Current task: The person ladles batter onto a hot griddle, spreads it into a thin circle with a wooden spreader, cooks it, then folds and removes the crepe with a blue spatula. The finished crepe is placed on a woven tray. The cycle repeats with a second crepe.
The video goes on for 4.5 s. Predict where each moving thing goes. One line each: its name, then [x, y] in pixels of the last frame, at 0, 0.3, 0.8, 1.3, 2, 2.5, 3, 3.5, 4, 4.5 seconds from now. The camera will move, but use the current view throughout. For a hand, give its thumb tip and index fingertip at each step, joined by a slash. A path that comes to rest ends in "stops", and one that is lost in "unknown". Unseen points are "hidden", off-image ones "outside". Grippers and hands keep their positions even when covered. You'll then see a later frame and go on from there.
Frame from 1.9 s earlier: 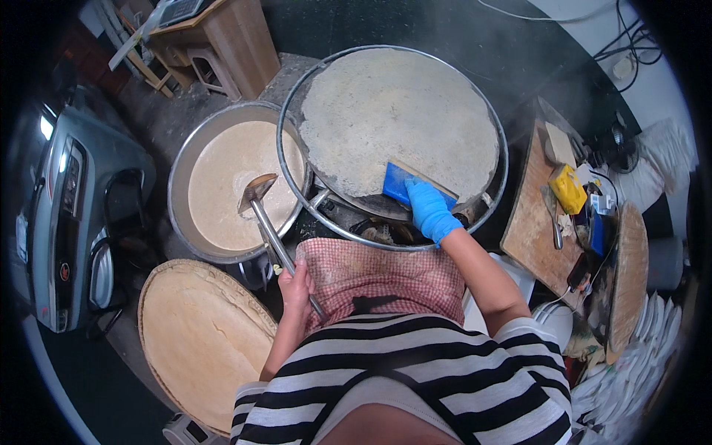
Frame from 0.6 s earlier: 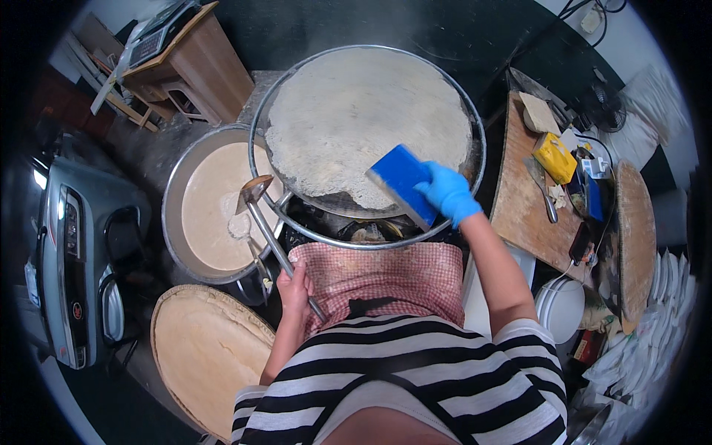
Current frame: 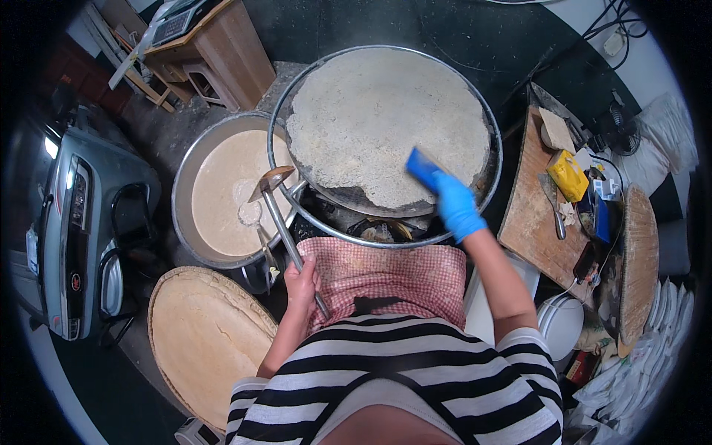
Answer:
blue scraper spatula: [424, 170] [389, 210] [426, 212] [471, 261] [496, 294] [496, 291] [473, 252] [401, 208] [334, 215] [407, 182]
wooden T-shaped spreader with metal handle: [280, 220] [287, 225] [328, 205] [523, 280] [483, 309] stops
left hand: [311, 255]/[312, 263] [315, 255]/[316, 262] [340, 237]/[344, 242] [439, 303]/[437, 290] [416, 285]/[415, 280] [305, 214]/[310, 219] [320, 217]/[327, 219] [378, 253]/[381, 257] [326, 261]/[330, 248] [318, 267]/[318, 265]
right hand: [438, 186]/[437, 176] [396, 228]/[389, 214] [441, 230]/[429, 217] [463, 289]/[464, 275] [494, 295]/[490, 292] [496, 296]/[490, 290] [476, 269]/[472, 259] [416, 234]/[409, 213] [358, 225]/[341, 210] [416, 202]/[410, 184]

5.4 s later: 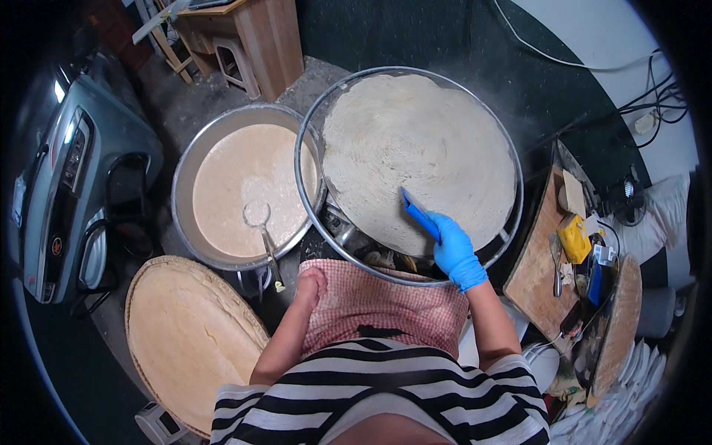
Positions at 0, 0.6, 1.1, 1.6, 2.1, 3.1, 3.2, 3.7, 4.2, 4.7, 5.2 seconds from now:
blue scraper spatula: [421, 215] [436, 210] [418, 235] [442, 283] [435, 285] [382, 255] [375, 246] [343, 216] [335, 202] [336, 195] [335, 178]
left hand: [321, 280]/[320, 277] [321, 277]/[320, 276] [321, 274]/[321, 273] [322, 275]/[322, 272] [316, 242]/[323, 246] [374, 269]/[379, 271] [357, 256]/[361, 258] [339, 230]/[343, 232] [356, 236]/[359, 239] [386, 265]/[391, 266] [343, 236]/[351, 244]
right hand: [442, 236]/[432, 213] [453, 237]/[448, 213] [435, 261]/[434, 239] [453, 294]/[452, 283] [440, 301]/[437, 288] [410, 264]/[399, 254] [398, 257]/[387, 246] [370, 229]/[362, 219] [360, 217]/[354, 208] [360, 207]/[354, 197] [359, 191]/[351, 182]

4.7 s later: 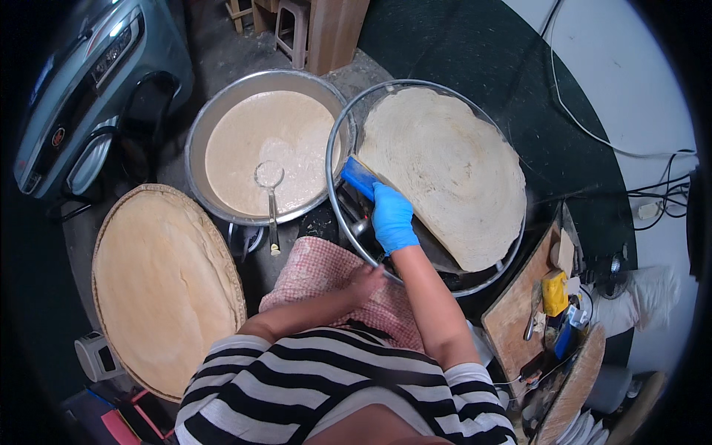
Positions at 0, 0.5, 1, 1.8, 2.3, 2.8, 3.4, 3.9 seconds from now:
blue scraper spatula: [362, 179] [366, 163] [372, 151] [397, 126] [424, 112] [428, 117] [396, 216] [388, 189]
large thin crepe: [444, 175] [446, 174] [453, 172] [464, 175] [476, 176] [480, 171] [441, 164] [442, 161]
left hand: [380, 263]/[384, 266] [349, 222]/[354, 232] [367, 243]/[367, 251] [327, 240]/[332, 243] [329, 242]/[332, 247] [339, 241]/[331, 236] [346, 216]/[348, 220] [393, 290]/[396, 289]
right hand: [381, 198]/[377, 187] [384, 183]/[379, 172] [388, 167]/[387, 169] [409, 143]/[407, 144] [425, 132]/[425, 126] [432, 135]/[429, 125] [405, 226]/[407, 218] [404, 196]/[406, 186]

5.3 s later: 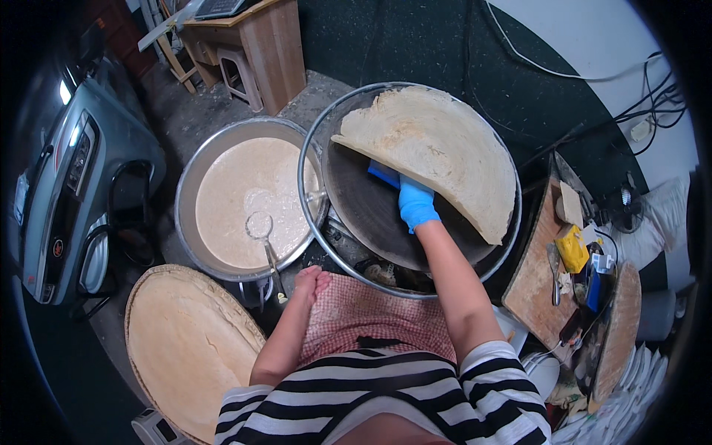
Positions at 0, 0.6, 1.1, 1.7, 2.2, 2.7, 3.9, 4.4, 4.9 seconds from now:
blue scraper spatula: [386, 174] [407, 151] [418, 181] [434, 229] [464, 254] [543, 300] [433, 228] [421, 237] [417, 244]
large thin crepe: [436, 152] [454, 147] [447, 154] [441, 156] [433, 152] [406, 204] [196, 384] [201, 376] [190, 339]
left hand: [319, 267]/[320, 267] [316, 266]/[319, 268] [319, 266]/[320, 266] [370, 198]/[369, 167] [397, 200]/[397, 198] [467, 241]/[477, 213] [230, 423]/[227, 421] [246, 418]/[245, 425] [240, 407]/[229, 415]
right hand: [401, 168]/[408, 157] [426, 145]/[430, 139] [439, 192]/[444, 180] [448, 248]/[448, 229] [473, 279]/[472, 260] [534, 310]/[535, 300] [448, 249]/[446, 229] [439, 253]/[437, 232] [436, 258]/[434, 238]

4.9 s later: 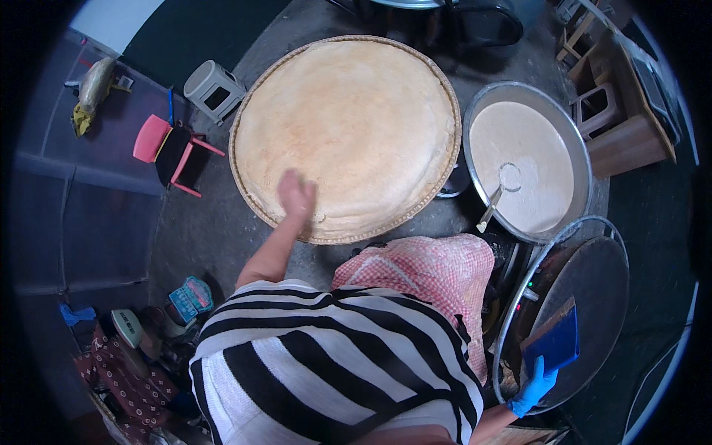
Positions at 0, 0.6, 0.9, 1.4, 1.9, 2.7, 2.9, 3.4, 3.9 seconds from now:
blue scraper spatula: [551, 339] [545, 347] [544, 328] [537, 429] outside stops
wooden T-shaped spreader with metal handle: [448, 437] [448, 437] [448, 437] [448, 437] [448, 437] [416, 426] [418, 429] [429, 426] [420, 423]
metal ladle: [498, 194] [498, 194] [498, 194] [498, 194] [494, 189] [487, 181] [488, 180] [507, 174] [511, 202]
left hand: [312, 184]/[297, 172] [375, 220]/[373, 196] [418, 215]/[420, 192] [415, 216]/[417, 194] [458, 214]/[464, 197] [481, 192]/[480, 195] [486, 180]/[487, 195] [484, 192]/[483, 185] [500, 210]/[492, 209]
right hand: [540, 358]/[551, 350] [521, 369]/[536, 358] [525, 348]/[536, 339] [530, 430]/[530, 432] outside [406, 402]/[407, 399] [395, 408]/[394, 405] [403, 414]/[399, 409] [391, 411]/[386, 408]

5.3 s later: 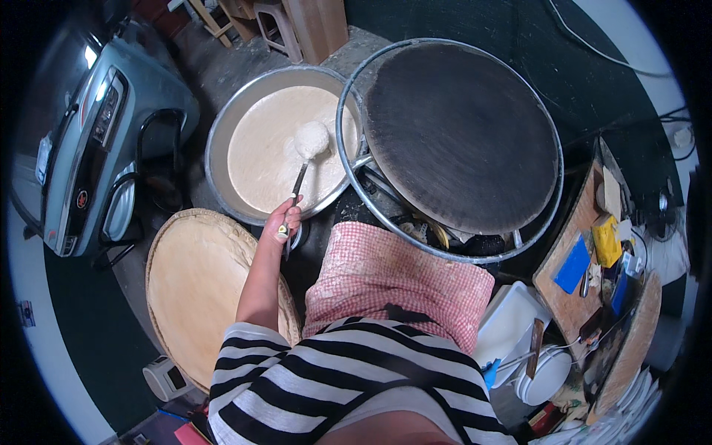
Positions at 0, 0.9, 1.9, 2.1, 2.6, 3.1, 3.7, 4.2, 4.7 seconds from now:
wooden T-shaped spreader with metal handle: [523, 356] [524, 344] [483, 102] [455, 82] [413, 107] [410, 119] [431, 157] [449, 168] [454, 170]
metal ladle: [301, 174] [280, 167] [383, 112] [380, 98] [299, 146] [300, 199] stops
left hand: [290, 198]/[300, 196] [264, 195]/[279, 193] [364, 170]/[360, 149] [371, 166]/[368, 150] [296, 196]/[302, 195] [299, 234]/[304, 238] [390, 217]/[391, 225] [371, 195]/[373, 202] [370, 203]/[375, 208]
right hand: [501, 358]/[488, 362] [500, 344]/[488, 352] [478, 129]/[482, 119] [451, 99]/[457, 89] [430, 136]/[428, 118] [428, 154]/[425, 128] [458, 204]/[453, 175] [472, 214]/[467, 183] [475, 212]/[472, 181]

